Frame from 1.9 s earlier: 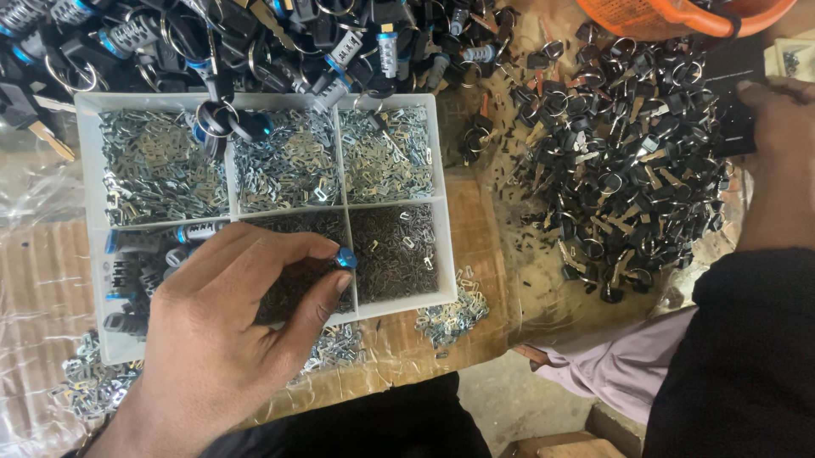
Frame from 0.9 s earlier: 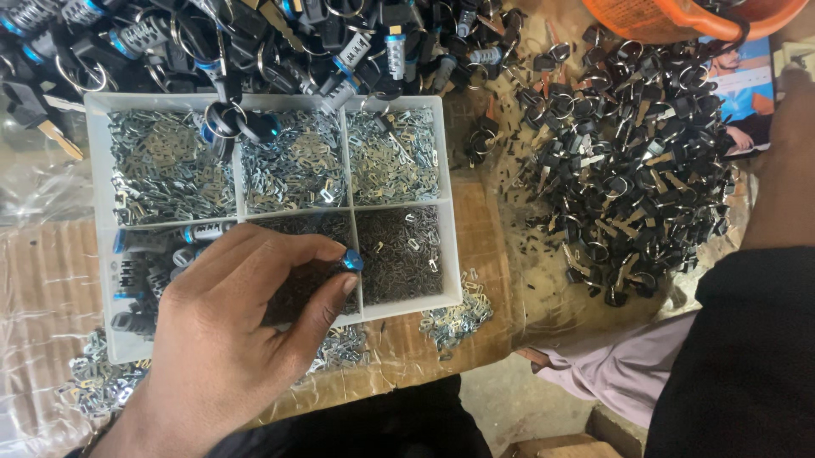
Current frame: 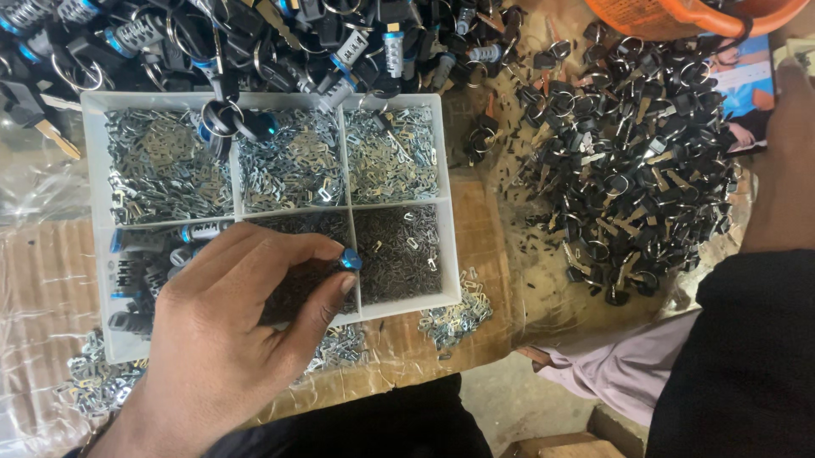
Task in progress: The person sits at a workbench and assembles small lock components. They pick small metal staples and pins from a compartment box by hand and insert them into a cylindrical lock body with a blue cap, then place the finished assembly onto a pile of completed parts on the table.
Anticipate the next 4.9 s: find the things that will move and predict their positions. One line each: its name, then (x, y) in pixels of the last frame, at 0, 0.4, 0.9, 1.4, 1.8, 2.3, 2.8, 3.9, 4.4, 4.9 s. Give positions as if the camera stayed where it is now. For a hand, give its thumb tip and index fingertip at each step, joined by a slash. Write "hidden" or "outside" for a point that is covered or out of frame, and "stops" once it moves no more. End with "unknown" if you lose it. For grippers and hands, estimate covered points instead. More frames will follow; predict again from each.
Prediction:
grey lock cylinder with blue cap: (349, 260) (350, 261) (349, 262) (350, 262) (350, 262) (351, 262) (351, 261) (351, 263) (347, 261) (331, 327)
left hand: (339, 278)/(325, 253) (337, 279)/(325, 251) (339, 282)/(324, 254) (341, 281)/(326, 253) (341, 281)/(326, 253) (340, 282)/(326, 254) (341, 282)/(329, 254) (346, 284)/(331, 256) (337, 281)/(324, 251) (330, 333)/(313, 304)
right hand: (783, 20)/(720, 40) (774, 28)/(759, 39) (770, 29)/(764, 32) (781, 17)/(741, 44) (772, 22)/(748, 41) (776, 19)/(747, 38) (777, 22)/(744, 41) (797, 24)/(754, 42) (784, 75)/(783, 82) (462, 366)/(459, 322)

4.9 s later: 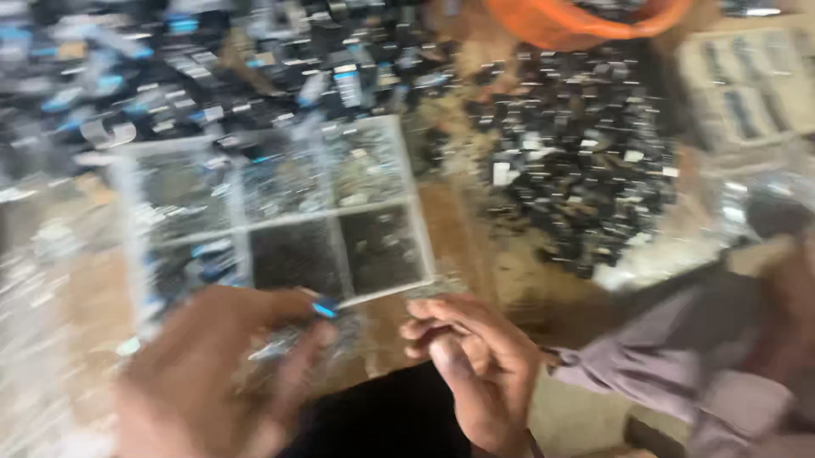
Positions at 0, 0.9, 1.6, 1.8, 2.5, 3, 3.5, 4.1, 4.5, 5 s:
grey lock cylinder with blue cap: (323, 310) (386, 238) (379, 235) (343, 212) (367, 243) (365, 237) (374, 255) (357, 236) (533, 367) (472, 402)
left hand: (324, 317)/(306, 292) (308, 262)/(299, 264) (294, 265)/(286, 259) (295, 266)/(285, 254) (334, 265)/(319, 247) (319, 257)/(307, 238) (339, 268)/(298, 282) (315, 267)/(313, 241) (488, 161)/(488, 160) (511, 183)/(508, 177)
right hand: (446, 340)/(439, 302) (406, 230)/(390, 210) (396, 235)/(381, 206) (348, 237)/(339, 190) (368, 255)/(368, 223) (365, 251)/(366, 215) (370, 265)/(381, 233) (356, 248)/(361, 204) (518, 396)/(540, 354) (462, 427)/(478, 388)

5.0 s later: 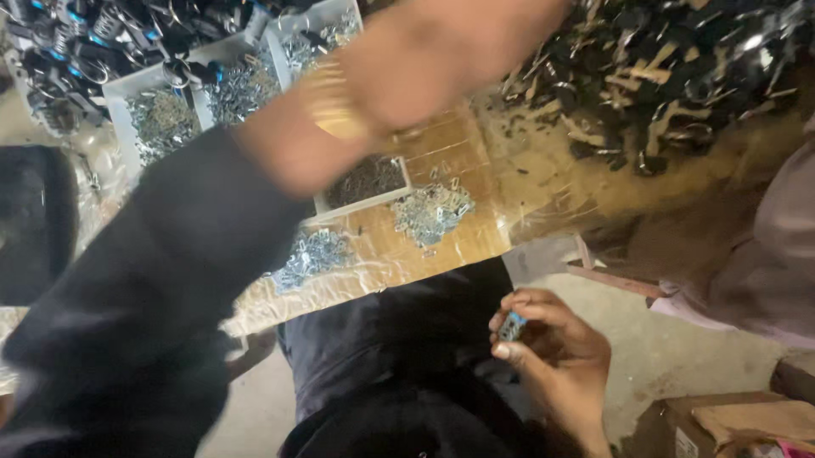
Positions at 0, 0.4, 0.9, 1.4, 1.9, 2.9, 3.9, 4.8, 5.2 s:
grey lock cylinder with blue cap: (511, 327) (500, 309) (542, 281) (559, 197) (547, 323) (451, 338) (482, 337) (435, 355) (489, 344)
pair of black-headed keys on a ring: hidden hidden (419, 366) (476, 236) (479, 226) stops
left hand: (533, 55)/(530, 47) (353, 423)/(346, 409) (382, 403)/(389, 369) (440, 305)/(441, 274) (281, 435)/(280, 433) (321, 340)/(317, 322) (415, 304)/(414, 267) (409, 361)/(406, 324) (395, 306)/(394, 282)
right hand: (499, 351)/(516, 313) (491, 338)/(506, 297) (532, 299)/(553, 250) (552, 234)/(578, 199) (547, 346)/(557, 289) (450, 362)/(453, 307) (479, 359)/(482, 317) (443, 388)/(442, 345) (486, 372)/(495, 323)

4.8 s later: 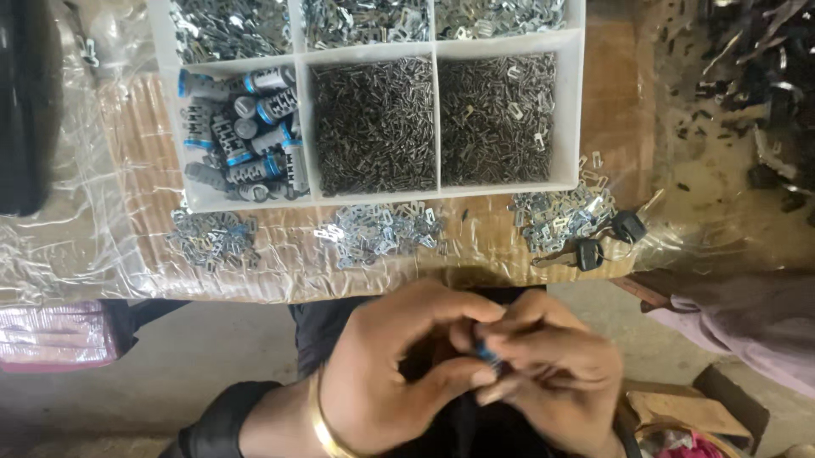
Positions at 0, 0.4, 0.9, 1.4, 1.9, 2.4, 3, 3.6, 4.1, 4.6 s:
grey lock cylinder with blue cap: (488, 355) (551, 356) (533, 339) (532, 341) (498, 356) (481, 343) (478, 388) (566, 355) (494, 350) (452, 339)
left hand: (472, 366)/(479, 327) (466, 301)/(478, 278) (454, 275)/(453, 254) (421, 266)/(422, 256) (484, 351)/(486, 345) (447, 365)/(461, 347) (464, 399)/(462, 372) (488, 295)/(497, 249) (399, 325)/(398, 321) (418, 362)/(410, 354)
right hand: (489, 390)/(501, 348) (539, 383)/(565, 337) (523, 363)/(553, 310) (521, 367)/(550, 311) (499, 374)/(509, 325) (478, 372)/(485, 330) (481, 411)/(477, 371) (574, 391)/(590, 339) (493, 385)/(510, 329) (455, 373)/(463, 319)

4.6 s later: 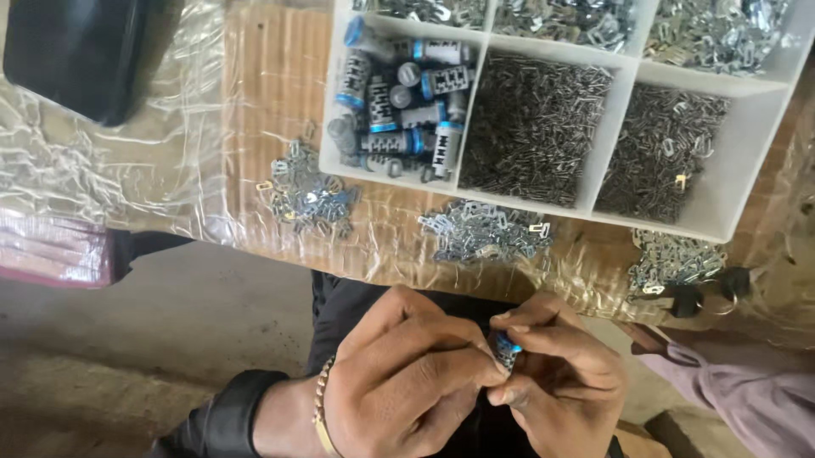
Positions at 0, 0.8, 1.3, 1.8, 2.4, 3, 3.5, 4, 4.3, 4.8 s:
grey lock cylinder with blue cap: (506, 352) (480, 338) (512, 345) (523, 347) (509, 346) (513, 350) (513, 353) (536, 344) (556, 350) (514, 351)
left hand: (482, 371)/(492, 366) (371, 297)/(361, 237) (392, 285)/(392, 275) (376, 285)/(377, 278) (426, 361)/(422, 353) (474, 391)/(492, 369) (375, 295)/(383, 266) (372, 315)/(364, 307) (390, 272)/(392, 256) (398, 349)/(397, 339)
right hand: (503, 387)/(520, 335) (479, 369)/(489, 317) (507, 370)/(520, 320) (521, 376)/(534, 327) (504, 372)/(530, 316) (516, 377)/(525, 332) (506, 372)/(523, 320) (531, 370)/(551, 322) (557, 376)/(577, 327) (511, 379)/(533, 329)

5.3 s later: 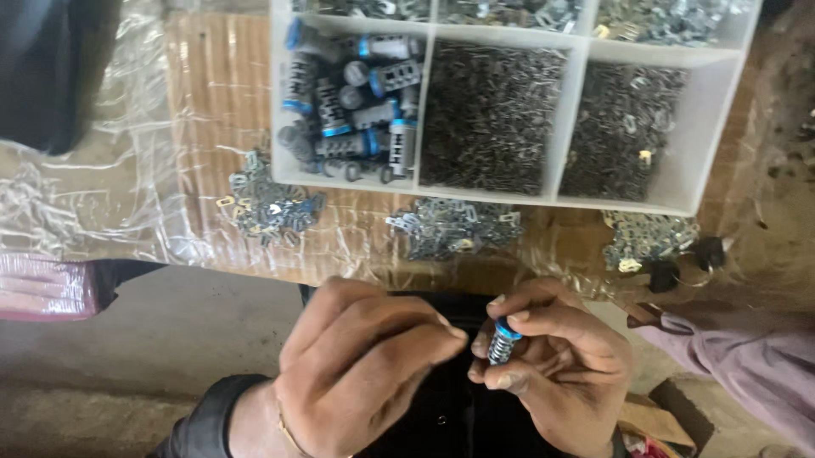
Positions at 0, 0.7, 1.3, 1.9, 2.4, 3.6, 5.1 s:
grey lock cylinder with blue cap: (503, 342) (646, 362) (521, 322) (489, 361) hidden hidden hidden
pair of black-headed keys on a ring: (685, 266) (685, 266) (456, 311) (412, 386) hidden hidden hidden
grey lock cylinder with blue cap: hidden hidden hidden hidden hidden (615, 86) (596, 127)
left hand: (461, 357)/(467, 344) (610, 382)/(631, 334) (496, 343)/(482, 319) (484, 390)/(473, 354) (328, 135)/(292, 103) (524, 119)/(524, 88) (572, 131)/(558, 100)
right hand: (499, 369)/(516, 320) (621, 363)/(644, 349) (548, 337)/(557, 315) (498, 368)/(496, 340) (605, 215)/(647, 137) (610, 99)/(638, 29) (600, 140)/(633, 74)

